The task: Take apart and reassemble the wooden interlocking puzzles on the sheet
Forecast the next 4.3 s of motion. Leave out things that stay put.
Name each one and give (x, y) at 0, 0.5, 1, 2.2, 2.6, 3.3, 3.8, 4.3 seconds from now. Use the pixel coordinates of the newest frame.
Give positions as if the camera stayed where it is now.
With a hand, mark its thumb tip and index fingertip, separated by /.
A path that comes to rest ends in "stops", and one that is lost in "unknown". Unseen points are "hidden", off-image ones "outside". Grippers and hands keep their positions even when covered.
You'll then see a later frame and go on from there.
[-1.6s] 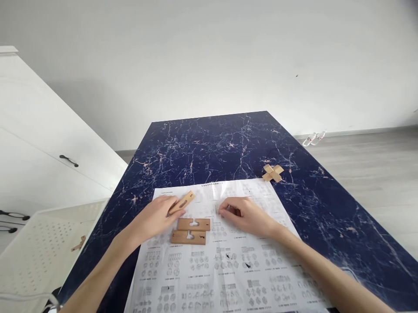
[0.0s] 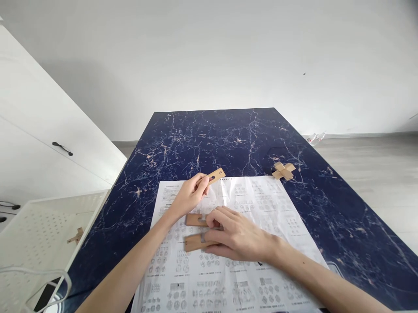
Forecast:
flat wooden slat with slot: (212, 177) (211, 174) (210, 174) (220, 178) (224, 180) (219, 177) (222, 179) (222, 180)
flat notched wooden slat: (200, 242) (204, 245) (212, 242) (226, 185) (227, 186) (223, 185) (224, 186) (225, 188)
left hand: (211, 177)/(209, 189) (208, 174)/(208, 186) (207, 175)/(208, 187) (218, 191)/(222, 175) (219, 193)/(226, 175) (214, 189)/(221, 170) (217, 190)/(223, 172) (216, 190)/(222, 173)
right hand: (205, 247)/(210, 243) (206, 254)/(211, 250) (212, 254)/(213, 241) (228, 189)/(234, 202) (228, 189)/(237, 203) (227, 192)/(232, 202) (228, 195)/(235, 205) (227, 195)/(236, 206)

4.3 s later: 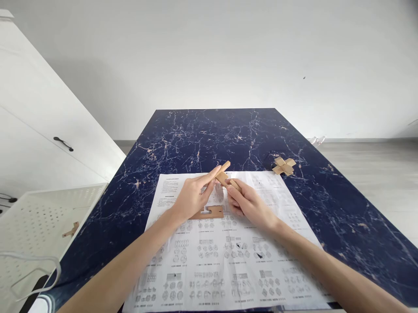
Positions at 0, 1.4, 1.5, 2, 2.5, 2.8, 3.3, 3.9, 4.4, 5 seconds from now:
flat wooden slat with slot: (221, 171) (211, 162) (210, 160) (206, 163) (214, 173) (214, 177) (215, 179) (217, 181) (220, 184) (212, 194)
flat notched wooden slat: (223, 178) (214, 170) (211, 167) (202, 173) (211, 188) (211, 192) (211, 194) (210, 192) (216, 191) (212, 188)
flat notched wooden slat: (207, 212) (210, 214) (210, 213) (211, 204) (230, 171) (227, 176) (224, 180) (222, 178) (219, 183) (206, 187)
left hand: (215, 181)/(221, 165) (210, 171)/(211, 157) (208, 169)/(210, 157) (198, 161)/(203, 159) (213, 170)/(214, 175) (215, 173)/(219, 176) (214, 173)/(218, 175) (214, 172)/(223, 174) (208, 166)/(226, 174) (190, 164)/(216, 171)
right hand: (225, 184)/(234, 196) (213, 216)/(215, 207) (213, 219)/(215, 211) (217, 205)/(220, 211) (238, 176)/(233, 179) (237, 180)/(233, 178) (233, 182)/(226, 179) (231, 188)/(225, 179) (225, 188)/(226, 184) (216, 198)/(218, 208)

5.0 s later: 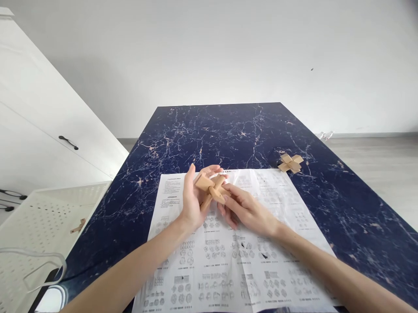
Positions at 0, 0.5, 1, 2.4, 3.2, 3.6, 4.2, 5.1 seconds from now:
flat wooden slat with slot: (216, 192) (212, 202) (216, 194) (298, 179) stops
flat notched wooden slat: (216, 186) (215, 190) (214, 192) (294, 181) stops
flat notched wooden slat: (210, 185) (207, 192) (211, 190) (300, 180) stops
left hand: (193, 162)/(219, 168) (188, 162)/(215, 176) (184, 156)/(207, 169) (134, 150)/(122, 165) (153, 167)/(154, 163) (161, 208)/(138, 225) (163, 255)/(149, 261) (152, 263)/(143, 268)
right hand: (220, 196)/(222, 206) (218, 201)/(222, 213) (222, 193)/(221, 204) (323, 197)/(312, 194) (322, 218)/(350, 237) (306, 214)/(302, 203) (305, 211)/(303, 201) (304, 205)/(305, 196)

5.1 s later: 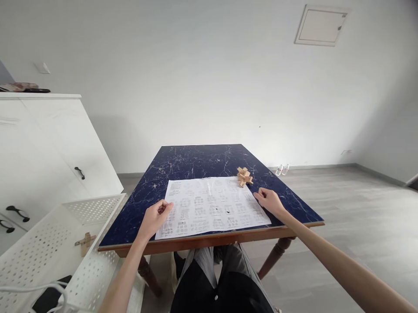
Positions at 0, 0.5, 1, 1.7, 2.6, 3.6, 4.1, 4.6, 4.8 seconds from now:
chunky notched wooden block: (242, 172) (242, 172) (234, 171) (212, 170) (224, 203) (228, 207) (234, 207) (240, 208) (239, 206)
chunky notched wooden block: (242, 172) (242, 172) (233, 172) (210, 171) (222, 203) (226, 206) (228, 206) (234, 208) (232, 206)
chunky notched wooden block: (242, 172) (242, 172) (234, 171) (212, 170) (224, 201) (229, 207) (240, 205) (247, 205) (245, 202)
left hand: (174, 203)/(167, 214) (173, 204)/(165, 215) (173, 204)/(165, 215) (184, 194)/(180, 196) (225, 217)/(224, 191) (227, 216)/(234, 196) (242, 224)/(240, 193) (247, 224)/(245, 194) (247, 220)/(244, 193)
right hand: (252, 192)/(254, 189) (242, 168)/(245, 164) unknown

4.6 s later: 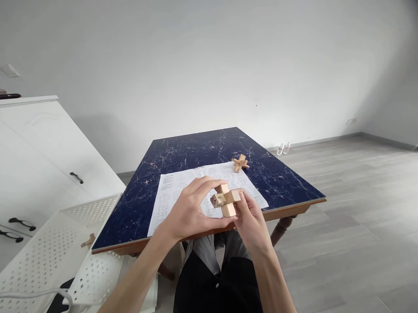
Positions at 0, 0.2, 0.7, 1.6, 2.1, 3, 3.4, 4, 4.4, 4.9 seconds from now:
chunky notched wooden block: (226, 200) (224, 198) (223, 199) (219, 200) (213, 194) (207, 186) (208, 187) (207, 186) (198, 179) (164, 187)
chunky notched wooden block: (219, 201) (216, 199) (212, 203) (208, 205) (208, 201) (211, 191) (212, 192) (214, 190) (211, 196) (209, 197)
chunky notched wooden block: (233, 197) (230, 193) (226, 192) (219, 193) (215, 190) (213, 195) (214, 195) (205, 196) (205, 201) (204, 194)
left hand: (233, 217)/(229, 186) (232, 214)/(227, 185) (234, 213)/(225, 189) (229, 211)/(220, 189) (225, 206)/(216, 186) (205, 191)/(219, 183) (209, 193)/(218, 182) (217, 191)/(220, 182) (204, 185)/(197, 167) (171, 189)/(163, 185)
right hand: (238, 192)/(230, 203) (237, 196)/(229, 198) (233, 204)/(228, 198) (228, 205)/(222, 198) (224, 202)/(219, 195) (218, 193)/(216, 189) (219, 194)/(216, 192) (219, 195)/(218, 190) (215, 196)/(213, 195) (214, 195)/(213, 195)

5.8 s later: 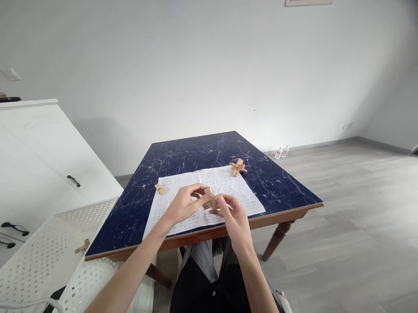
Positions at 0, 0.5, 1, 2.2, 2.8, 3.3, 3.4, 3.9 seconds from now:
flat wooden slat with slot: (238, 166) (238, 166) (238, 166) (238, 166) (238, 166) (235, 167) (228, 165) (190, 180)
flat notched wooden slat: (237, 169) (237, 169) (237, 169) (237, 169) (237, 169) (235, 169) (228, 167) (190, 183)
flat notched wooden slat: (239, 168) (239, 168) (239, 168) (239, 168) (239, 168) (235, 167) (228, 166) (188, 182)
chunky notched wooden block: (215, 203) (217, 208) (194, 194) (164, 186) stops
chunky notched wooden block: (211, 199) (213, 209) (197, 210) (160, 190) stops
left hand: (217, 194)/(215, 196) (219, 210)/(221, 205) (197, 209)/(203, 206) (149, 190)/(149, 193) (189, 182)/(191, 186) (189, 185)/(191, 189) (189, 184)/(191, 187) (196, 199)/(189, 169)
right hand: (220, 196)/(216, 199) (223, 196)/(221, 202) (204, 188)/(203, 195) (178, 182)/(178, 183) (239, 161)/(242, 159) (237, 165)/(247, 175) (229, 163)/(240, 173) (192, 174)/(201, 187)

